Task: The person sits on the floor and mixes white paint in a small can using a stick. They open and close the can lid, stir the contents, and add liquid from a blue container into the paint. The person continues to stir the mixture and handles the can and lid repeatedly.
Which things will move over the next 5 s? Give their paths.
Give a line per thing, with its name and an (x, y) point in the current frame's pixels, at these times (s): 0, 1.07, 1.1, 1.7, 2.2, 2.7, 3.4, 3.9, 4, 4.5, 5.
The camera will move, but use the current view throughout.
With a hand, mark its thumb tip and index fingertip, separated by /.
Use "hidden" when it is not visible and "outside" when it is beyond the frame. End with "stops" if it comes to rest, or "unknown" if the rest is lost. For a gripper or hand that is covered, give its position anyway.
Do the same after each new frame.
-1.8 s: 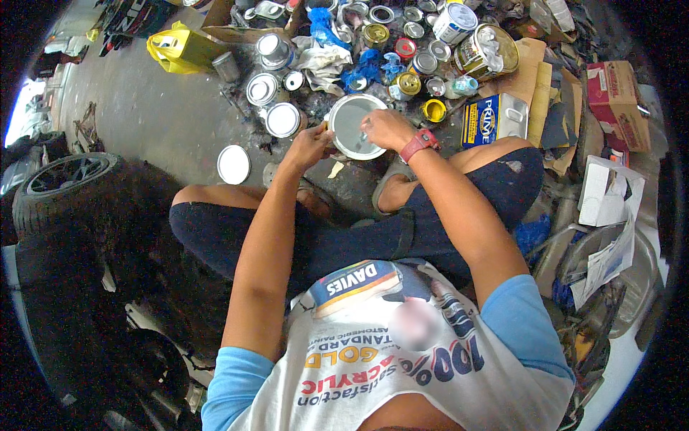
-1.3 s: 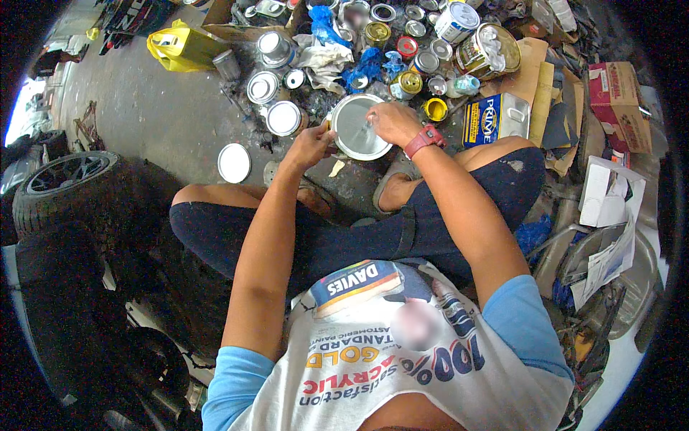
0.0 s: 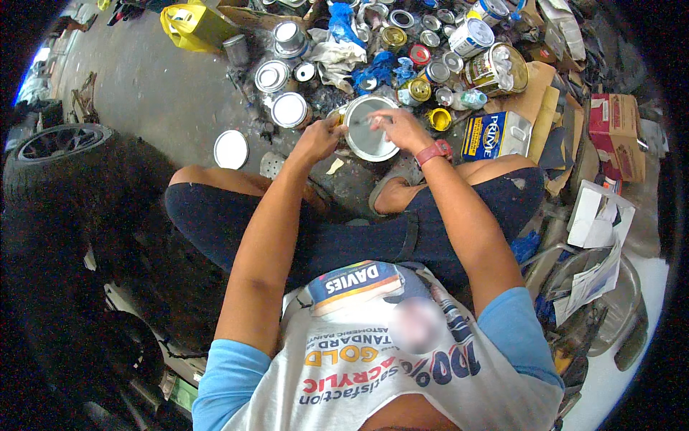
flat metal stirring stick: (380, 125) (379, 127) (380, 123) (408, 100) (375, 118) (363, 112) (357, 111) (357, 88) (368, 84) (426, 82) (440, 88)
small paint can with blue and white label: (292, 112) (292, 112) (292, 112) (292, 112) (292, 112) (292, 112) (293, 114) (261, 118) (255, 118) stops
round paint can lid: (289, 109) (289, 109) (289, 109) (289, 109) (289, 109) (289, 109) (291, 111) (258, 115) (248, 116) (250, 119) (244, 116)
left hand: (345, 127)/(339, 123) (341, 126)/(339, 118) (339, 125)/(337, 117) (296, 102)/(296, 109) (282, 92)/(257, 77) (279, 85)/(252, 76) (305, 128)/(280, 99) (271, 135)/(246, 102) (260, 136)/(234, 98) (266, 137)/(232, 98) (262, 135)/(226, 95)
right hand: (378, 121)/(372, 122) (399, 118)/(392, 120) (402, 114)/(394, 115) (461, 77)/(446, 81) (382, 109)/(386, 111) (373, 107)/(376, 100) (362, 111)/(361, 104) (366, 67)/(365, 69) (380, 64)/(379, 65) (495, 58)/(485, 57) (516, 75)/(505, 68)

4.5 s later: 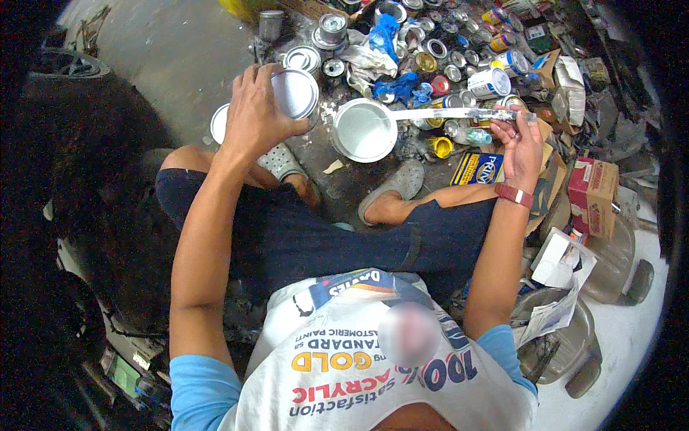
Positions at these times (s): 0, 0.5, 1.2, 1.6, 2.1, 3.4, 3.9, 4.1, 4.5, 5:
flat metal stirring stick: (454, 113) (465, 122) (433, 104) (412, 133) (442, 133) (394, 46) (364, 54) (356, 61) (382, 104) hidden
small paint can with blue and white label: (295, 99) (298, 94) (296, 93) (294, 91) (297, 90) (273, 80) (267, 75) (264, 73) (269, 79) (322, 89)
round paint can lid: (293, 94) (293, 88) (293, 89) (291, 86) (294, 86) (268, 77) (263, 72) (261, 71) (266, 77) (322, 85)
left hand: (299, 118)/(278, 67) (301, 114)/(276, 61) (300, 112)/(276, 60) (300, 111)/(273, 59) (303, 110)/(275, 59) (285, 104)/(255, 54) (283, 98)/(243, 52) (280, 96)/(242, 52) (285, 103)/(250, 53) (328, 121)/(315, 57)
right hand: (520, 111)/(510, 108) (532, 130)/(524, 122) (474, 93)/(465, 90) (432, 145)/(429, 142) (476, 132)/(474, 132) (293, 51)/(303, 45) (291, 57)/(306, 63) (292, 56)/(306, 62) (407, 62)/(403, 64) (346, 133)/(377, 78)

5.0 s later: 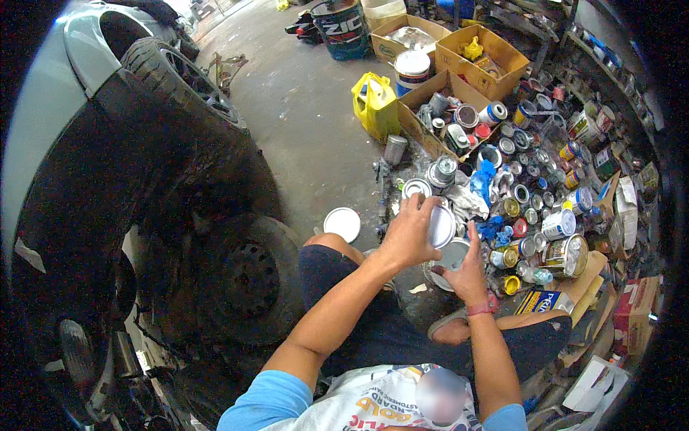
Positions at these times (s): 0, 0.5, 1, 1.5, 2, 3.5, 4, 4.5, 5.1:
small paint can with blue and white label: (437, 228) (480, 264) (493, 271) (491, 269) (492, 268) (494, 265) (495, 269) (485, 270) (480, 264)
round paint can lid: (438, 226) (479, 262) (491, 269) (489, 266) (488, 265) (494, 244) (480, 197) (474, 189) (475, 195)
left hand: (434, 253)/(437, 201) (464, 283)/(482, 238) (474, 291)/(497, 246) (475, 282)/(494, 243) (475, 281)/(494, 243) (498, 263)/(500, 220) (482, 195)/(477, 179) (470, 174)/(466, 159) (477, 174)/(475, 160)
right hand: (442, 264)/(474, 224) (449, 272)/(491, 246) (459, 279)/(504, 256) (454, 276)/(497, 256) (454, 272)/(495, 254) (460, 269)/(504, 251) (471, 287)/(508, 255) (479, 295)/(494, 252) (485, 286)/(487, 249)

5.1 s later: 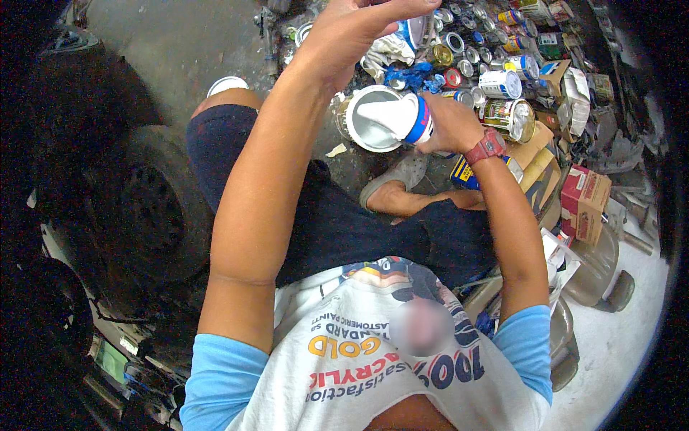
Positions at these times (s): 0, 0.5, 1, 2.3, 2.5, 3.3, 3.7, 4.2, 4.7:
flat metal stirring stick: (387, 115) (387, 115) (387, 115) (387, 115) (387, 115) (387, 115) (387, 115) (399, 111) (367, 99)
small paint can with blue and white label: (417, 120) (414, 116) (406, 116) (428, 134) (436, 120) (322, 76) (324, 93) stops
round paint can lid: (416, 26) (425, 28) (418, 26) (329, 7) outside (240, 6) (289, 24) (318, 30) (321, 30)
left hand: outside outside outside outside outside (163, 13)/outside (227, 15)/(282, 13) (287, 7)/(310, 23) (302, 6)/(312, 27)
right hand: (424, 146)/(421, 100) (427, 143)/(420, 89) (429, 137)/(416, 88) (412, 162)/(439, 110) (412, 148)/(456, 104) (301, 96)/(342, 79) (285, 153)/(295, 138) (401, 115)/(408, 110) (362, 112)/(372, 91)

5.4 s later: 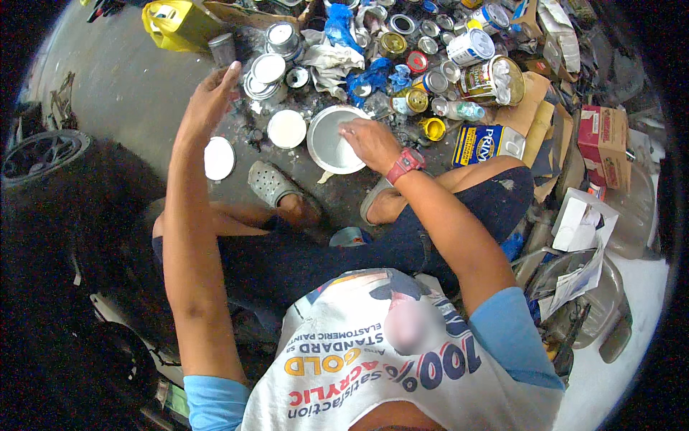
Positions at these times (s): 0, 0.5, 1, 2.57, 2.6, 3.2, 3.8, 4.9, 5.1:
flat metal stirring stick: (342, 134) (338, 144) (352, 141) (334, 146) (337, 152) (355, 116) (415, 110) (447, 121) (448, 121)
left hand: (236, 64)/(233, 72) (253, 124)/(237, 111) (267, 133)/(244, 111) (275, 142)/(251, 118) (276, 143)/(252, 119) (279, 136)/(256, 111) (283, 130)/(260, 104) stops
right hand: (341, 132)/(343, 132) (338, 145)/(342, 142) (346, 141)/(352, 139) (337, 146)/(340, 145) (336, 151)/(339, 151) (359, 119)/(360, 116) (457, 78)/(441, 87) (546, 90)/(513, 93) (549, 93)/(517, 93)

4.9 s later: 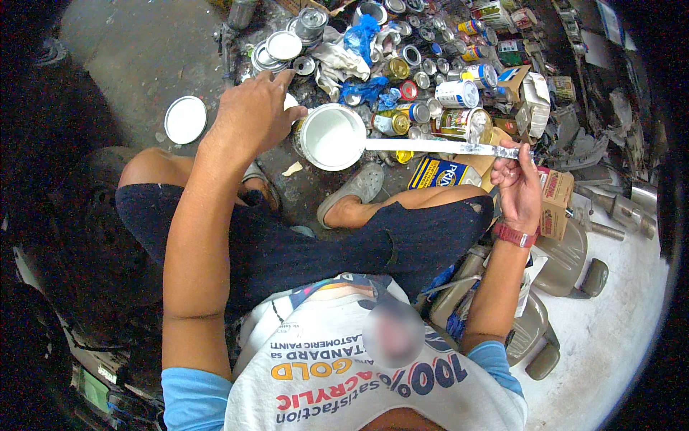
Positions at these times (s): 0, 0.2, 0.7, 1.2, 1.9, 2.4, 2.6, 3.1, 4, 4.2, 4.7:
flat metal stirring stick: (444, 148) (444, 148) (447, 150) (448, 154) (323, 141) (340, 143) (338, 122) (342, 126) (343, 142) (352, 127) (438, 138)
left hand: (297, 109)/(288, 71) (299, 109)/(290, 70) (300, 110)/(288, 71) (300, 110)/(292, 71) (288, 82)/(266, 50) (284, 77)/(258, 47) (289, 77)/(264, 46) (289, 81)/(266, 50) (289, 83)/(266, 50) (292, 86)/(270, 52) (294, 90)/(274, 54)
right hand: (529, 146)/(502, 141) (529, 149)/(504, 143) (528, 155)/(507, 148) (526, 161)/(507, 153) (326, 143)/(325, 141) (338, 140)/(338, 141) (342, 127)/(341, 123) (345, 124)/(342, 121) (344, 137)/(344, 135) (366, 119)/(358, 122) (505, 141)/(489, 136)

